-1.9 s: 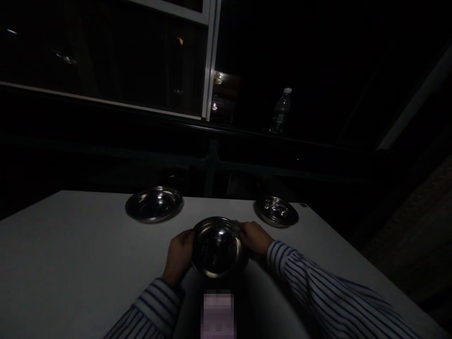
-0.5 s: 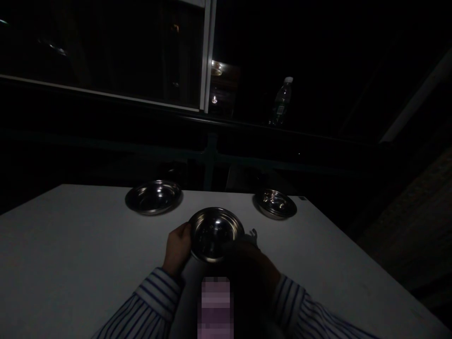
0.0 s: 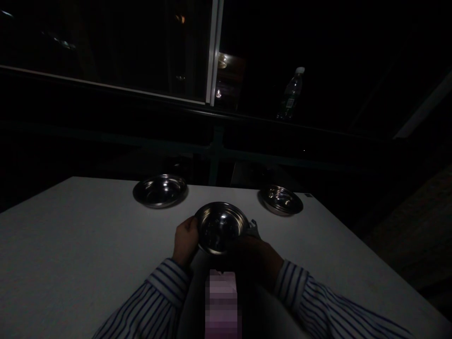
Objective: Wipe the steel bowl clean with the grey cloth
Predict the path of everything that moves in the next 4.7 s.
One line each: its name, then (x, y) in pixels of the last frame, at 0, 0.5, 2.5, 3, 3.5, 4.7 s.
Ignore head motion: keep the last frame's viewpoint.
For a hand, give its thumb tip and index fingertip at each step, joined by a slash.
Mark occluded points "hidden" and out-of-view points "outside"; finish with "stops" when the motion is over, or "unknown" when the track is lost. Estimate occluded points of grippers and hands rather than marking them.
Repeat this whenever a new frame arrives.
grey cloth: hidden (242, 240) hidden (244, 200) (282, 256) (290, 276)

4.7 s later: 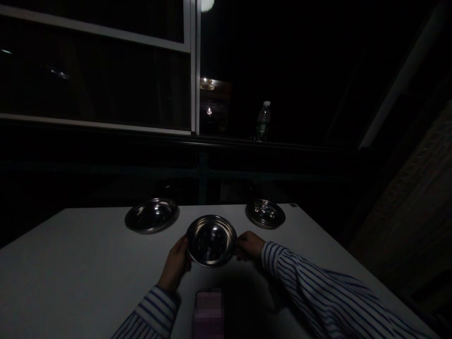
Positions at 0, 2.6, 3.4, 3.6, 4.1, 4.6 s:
steel bowl: (211, 240) (228, 221) (228, 221) (228, 221) hidden hidden
stack of steel bowls: (265, 214) (267, 207) (244, 200) (232, 205) (228, 216) (227, 218)
right hand: (236, 242)/(235, 251) (281, 204)/(282, 210) (260, 196)/(261, 202) (249, 202)/(252, 208) (242, 211)/(246, 217) (241, 214)/(246, 221)

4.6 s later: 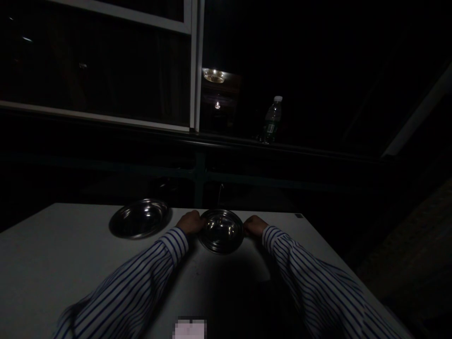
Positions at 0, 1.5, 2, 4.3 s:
grey cloth: hidden hidden (282, 304) (244, 287)
stack of steel bowls: (221, 231) (222, 229) (252, 221) (266, 228)
left hand: (208, 219)/(201, 227) (202, 225)/(203, 231) (235, 215)/(234, 222) (231, 271)/(229, 266)
right hand: (238, 224)/(243, 232) (240, 225)/(241, 230) (269, 214)/(270, 221) (261, 271)/(259, 271)

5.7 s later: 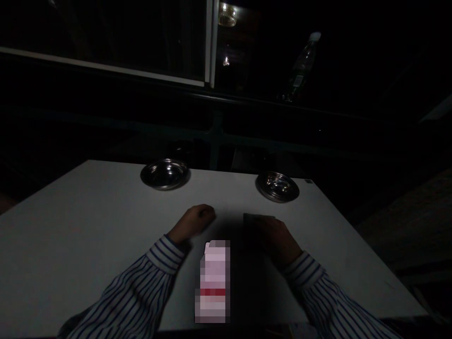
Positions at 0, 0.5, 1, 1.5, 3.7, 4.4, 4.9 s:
steel bowl: (165, 173) (165, 173) (163, 174) (167, 177) (172, 178) (164, 168) (166, 164)
right hand: (257, 231)/(250, 222) (225, 211)/(220, 210) (201, 192)/(200, 197) (191, 174)/(190, 173) (185, 168)/(184, 170) (186, 163)/(186, 163) (186, 154)/(187, 154)

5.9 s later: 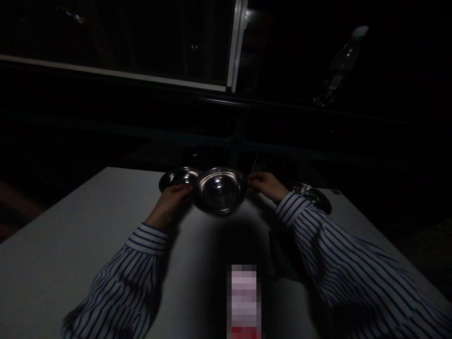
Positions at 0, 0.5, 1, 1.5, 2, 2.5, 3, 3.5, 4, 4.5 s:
grey cloth: (284, 254) (284, 254) (284, 254) (284, 254) (284, 254) (284, 254) (284, 254) (292, 257) (300, 245) (268, 225)
steel bowl: (220, 190) (242, 205) (248, 213) (247, 213) (246, 212) (245, 216) (246, 215) (245, 215) (246, 215) (251, 217)
left hand: (195, 188)/(196, 186) (220, 204)/(217, 196) (226, 212)/(221, 201) (226, 213)/(221, 204) (231, 220)/(226, 208) (227, 218)/(224, 211) (226, 218)/(225, 214) (229, 220)/(226, 215) (227, 219)/(224, 210) (229, 217)/(229, 203)
right hand: (247, 183)/(245, 181) (268, 206)/(264, 199) (274, 219)/(268, 213) (274, 224)/(266, 215) (274, 227)/(266, 220) (275, 230)/(267, 224) (302, 237)/(298, 228) (299, 241)/(296, 234) (307, 231)/(304, 230) (270, 233)/(268, 225)

